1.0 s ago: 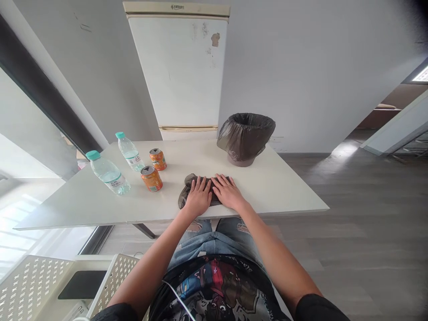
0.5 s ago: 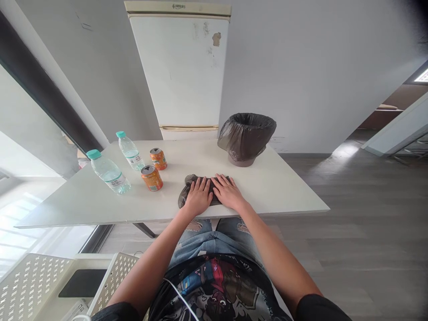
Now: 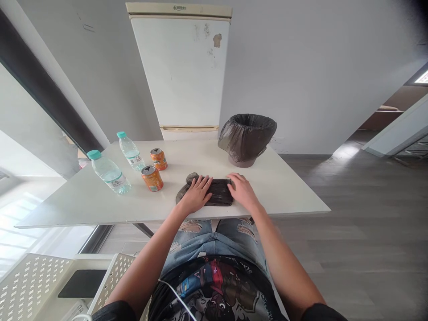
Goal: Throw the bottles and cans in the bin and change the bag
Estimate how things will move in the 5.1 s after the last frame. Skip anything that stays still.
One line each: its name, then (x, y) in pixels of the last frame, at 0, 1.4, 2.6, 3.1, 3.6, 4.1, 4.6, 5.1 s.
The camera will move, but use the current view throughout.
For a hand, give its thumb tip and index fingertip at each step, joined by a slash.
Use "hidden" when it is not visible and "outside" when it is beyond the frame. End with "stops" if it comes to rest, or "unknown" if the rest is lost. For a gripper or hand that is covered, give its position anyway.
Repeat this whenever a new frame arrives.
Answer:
left hand: (211, 193)/(212, 179) (197, 202)/(200, 202) (210, 190)/(210, 180) (208, 191)/(209, 180) (209, 189)/(208, 176) (202, 182)/(205, 177) (209, 183)/(206, 182) (208, 189)/(210, 181)
right hand: (228, 183)/(223, 176) (225, 203)/(222, 205) (213, 186)/(209, 178) (214, 187)/(212, 179) (217, 183)/(215, 174) (218, 198)/(216, 196) (220, 193)/(226, 182) (221, 190)/(221, 180)

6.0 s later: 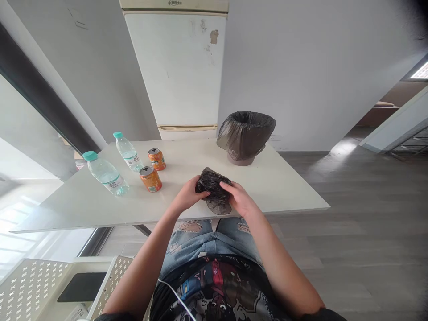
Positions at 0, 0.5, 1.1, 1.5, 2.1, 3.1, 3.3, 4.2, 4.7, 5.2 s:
folded black plastic bag: (215, 189) (287, 163) (269, 182) (272, 184) hidden (280, 185) stops
mauve plastic bin: (243, 146) (243, 146) (243, 146) (243, 146) (243, 146) (243, 146) (243, 146) (242, 144) (229, 150) (201, 164)
black bin liner bag: (245, 134) (245, 134) (245, 134) (245, 134) (245, 134) (245, 134) (245, 134) (242, 133) (229, 140) (197, 155)
left hand: (212, 192)/(207, 182) (201, 190)/(201, 188) (200, 192)/(203, 191) (200, 192)/(203, 191) (200, 192)/(203, 191) (200, 193)/(203, 191) (200, 192)/(203, 191) (200, 192)/(202, 191) (200, 193)/(203, 191) (195, 195)/(197, 196)
right hand: (220, 182)/(216, 181) (283, 179)/(283, 165) (274, 175)/(266, 165) (256, 183)/(250, 174) unknown

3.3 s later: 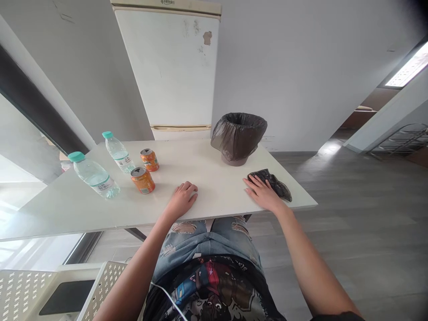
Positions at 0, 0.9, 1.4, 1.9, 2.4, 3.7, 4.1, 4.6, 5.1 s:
mauve plastic bin: (237, 146) (235, 146) (222, 152) (195, 165) stops
black bin liner bag: (238, 135) (234, 135) (222, 142) (190, 157) (194, 158) stops
clear bottle with teal cap: (94, 177) (94, 177) (94, 177) (94, 177) (94, 177) hidden (178, 132) (182, 141) (186, 149)
right hand: (246, 190)/(243, 180) (243, 141)/(239, 137) (215, 138)/(221, 139) (194, 164)/(191, 153) (218, 175)/(221, 162) (223, 189)/(220, 191) stops

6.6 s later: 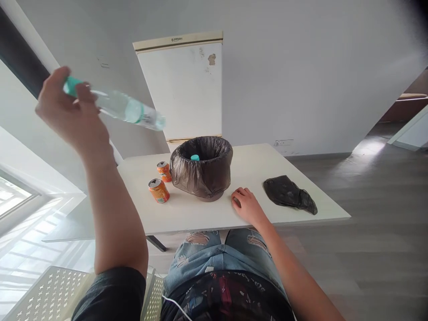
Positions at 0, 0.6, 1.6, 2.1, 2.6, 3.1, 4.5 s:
clear bottle with teal cap: (165, 161) (209, 148) (203, 160) stops
orange drink can: (158, 191) (158, 191) (159, 191) (172, 133) hidden hidden hidden
orange drink can: (165, 172) (165, 172) (165, 172) (165, 172) (165, 172) (166, 172) (196, 151)
right hand: (235, 200)/(233, 201) (236, 199)/(233, 202) (235, 199)/(233, 201) (236, 200)/(232, 202) (236, 200)/(233, 202) (235, 200)/(233, 202) (236, 185)/(232, 187)

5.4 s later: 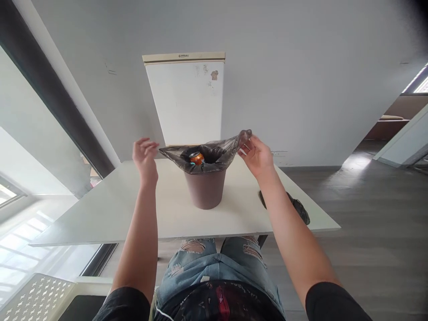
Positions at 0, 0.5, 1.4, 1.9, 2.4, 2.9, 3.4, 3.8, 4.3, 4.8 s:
left hand: (156, 145)/(151, 143) (160, 138)/(164, 145) (178, 156)/(183, 147) (166, 130)/(168, 137) (204, 140)/(204, 137) (200, 138)/(200, 136) (202, 137)/(198, 138) (205, 139)/(203, 140) (207, 143)/(204, 154) (207, 139)/(203, 151)
right hand: (250, 139)/(250, 138) (235, 140)/(238, 141) (232, 153)/(228, 150) (240, 126)/(244, 137) (202, 138)/(208, 138) (202, 146)/(208, 140) (213, 140)/(210, 140) (203, 148)/(209, 142) (216, 141)/(210, 147) (205, 145)/(210, 150)

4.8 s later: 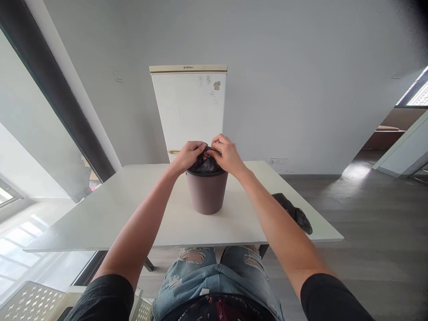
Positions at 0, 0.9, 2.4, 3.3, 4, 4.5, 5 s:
folded black plastic bag: (292, 211) (292, 211) (292, 211) (314, 218) (235, 220) (218, 232) (210, 224)
black bin liner bag: (206, 161) (203, 164) (271, 190) (267, 197) stops
left hand: (210, 145)/(206, 157) (184, 150)/(183, 145) (182, 196)/(185, 198) (181, 196)/(184, 198) (216, 208)/(222, 206) (204, 206)/(205, 213) (198, 208)/(202, 210)
right hand: (208, 151)/(212, 156) (209, 166)/(204, 165) (296, 173)/(293, 176) (324, 215)/(323, 215) (244, 200)/(244, 204) (233, 204)/(228, 206) (242, 209)/(237, 213)

